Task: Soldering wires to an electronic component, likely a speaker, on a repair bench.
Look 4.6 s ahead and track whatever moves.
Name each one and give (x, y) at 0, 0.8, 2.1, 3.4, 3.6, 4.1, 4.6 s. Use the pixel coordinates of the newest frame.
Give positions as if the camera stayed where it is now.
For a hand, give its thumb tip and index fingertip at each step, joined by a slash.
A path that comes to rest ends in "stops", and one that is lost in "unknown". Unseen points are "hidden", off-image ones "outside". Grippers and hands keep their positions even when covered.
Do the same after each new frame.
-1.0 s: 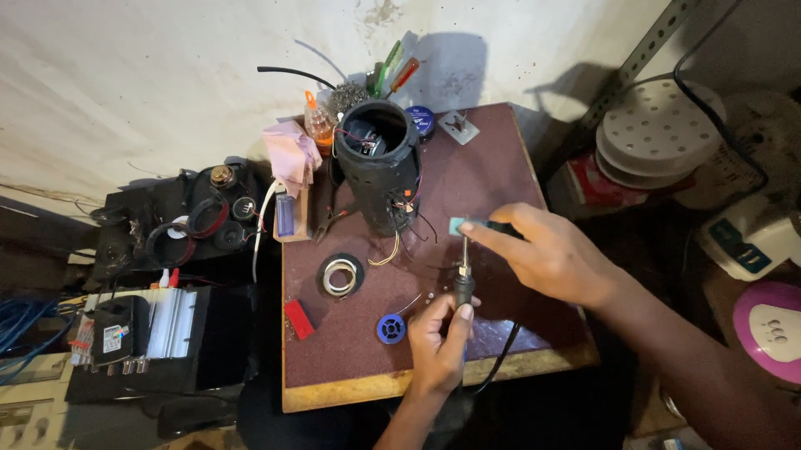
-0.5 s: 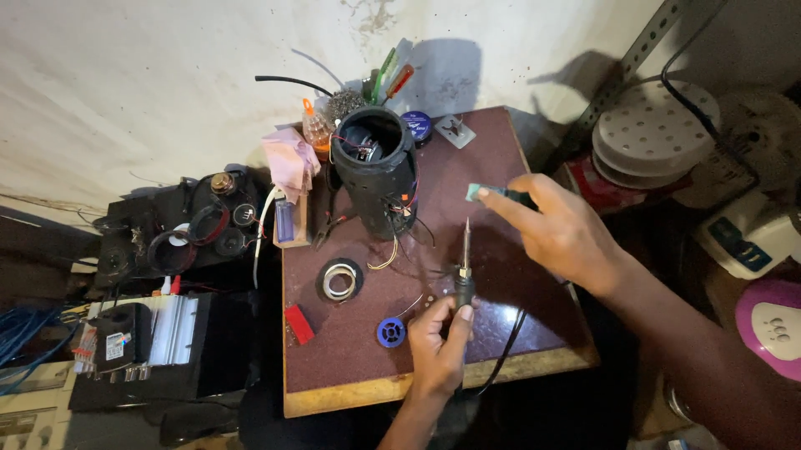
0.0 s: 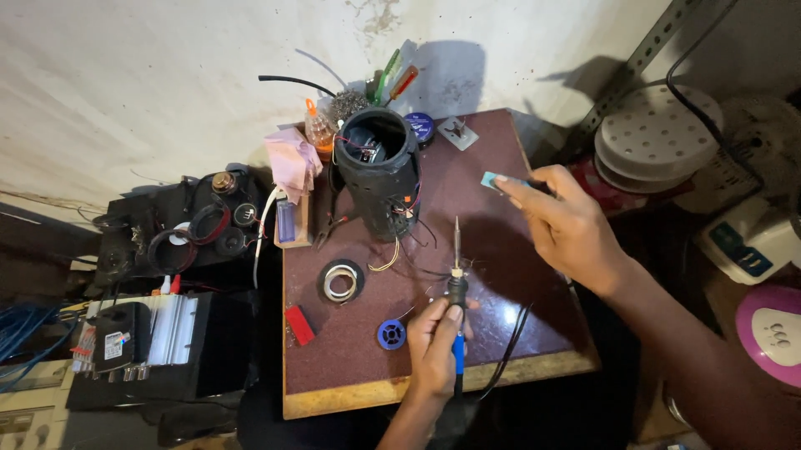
small teal-backed sandpaper strip: (498, 183) (475, 208) (481, 195) (524, 184) (515, 194) (496, 214) (491, 210)
right hand: (530, 199)/(504, 180) (513, 217)/(473, 211) (515, 208)/(481, 200) (532, 196)/(534, 184) (528, 202)/(525, 192) (508, 224)/(500, 219) (504, 216)/(489, 218)

